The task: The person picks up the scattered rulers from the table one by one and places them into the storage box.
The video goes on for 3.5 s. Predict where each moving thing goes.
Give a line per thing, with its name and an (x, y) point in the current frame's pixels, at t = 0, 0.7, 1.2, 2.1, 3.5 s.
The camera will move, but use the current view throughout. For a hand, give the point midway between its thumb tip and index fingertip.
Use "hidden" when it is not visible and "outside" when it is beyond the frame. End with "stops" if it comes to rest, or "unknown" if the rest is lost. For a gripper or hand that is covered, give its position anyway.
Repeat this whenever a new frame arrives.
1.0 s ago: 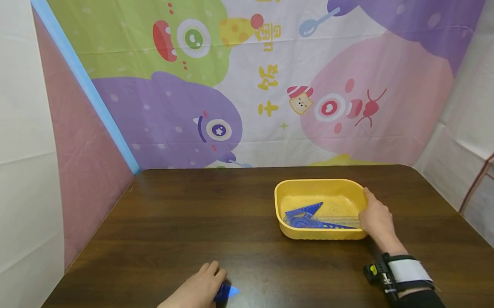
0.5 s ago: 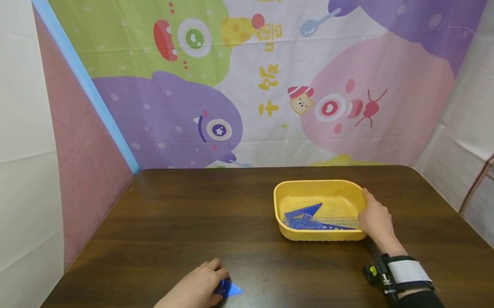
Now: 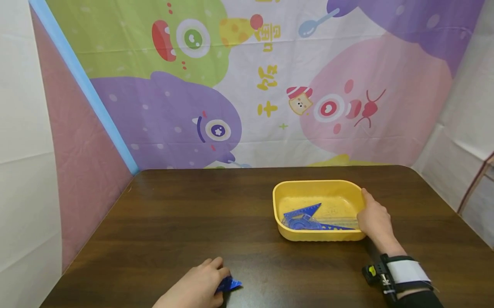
small blue triangle ruler: (228, 284) (216, 296) (228, 284) (233, 272) hidden
left hand: (223, 281) (223, 288) (224, 280) (228, 267) unknown

